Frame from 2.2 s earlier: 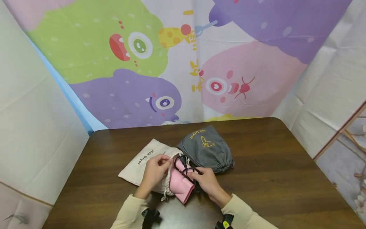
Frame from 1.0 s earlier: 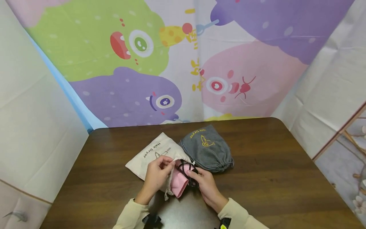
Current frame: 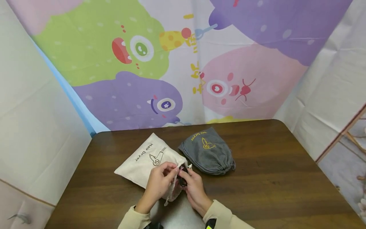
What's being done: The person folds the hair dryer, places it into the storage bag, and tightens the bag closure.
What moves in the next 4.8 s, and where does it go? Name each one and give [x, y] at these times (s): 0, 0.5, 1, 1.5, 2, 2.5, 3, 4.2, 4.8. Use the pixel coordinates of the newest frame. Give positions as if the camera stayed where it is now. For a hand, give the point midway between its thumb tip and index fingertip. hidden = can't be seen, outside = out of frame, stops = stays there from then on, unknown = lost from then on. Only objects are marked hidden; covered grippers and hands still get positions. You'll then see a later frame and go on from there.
pink hair dryer with black cord: [181, 178] hidden hidden hidden hidden hidden hidden [174, 186] [175, 185]
beige drawstring storage bag: [149, 163] [151, 168] [152, 170] [154, 172] [155, 171] [155, 171] [156, 172] [159, 169] [160, 170]
left hand: [177, 167] [179, 170] [177, 171] [176, 174] [178, 175] [177, 179] [171, 184] [163, 185] [164, 183]
right hand: [177, 166] [173, 166] [171, 168] [176, 182] [186, 175] [192, 171] [189, 164] [189, 162] [186, 170]

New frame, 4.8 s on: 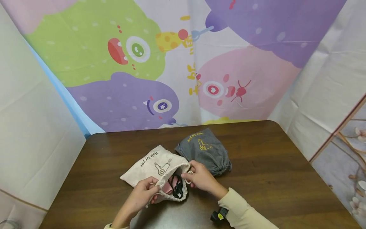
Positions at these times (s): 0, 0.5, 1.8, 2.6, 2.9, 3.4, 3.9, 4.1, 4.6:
beige drawstring storage bag: [156, 171] [157, 171] [154, 165] [159, 160] [159, 163] [162, 166] stops
left hand: [161, 184] [157, 190] [124, 179] [129, 152] [129, 157] [135, 161] [141, 160] [140, 159] [138, 157]
right hand: [182, 171] [193, 176] [213, 141] [204, 136] [210, 143] [213, 149] [207, 146] [202, 141] [187, 134]

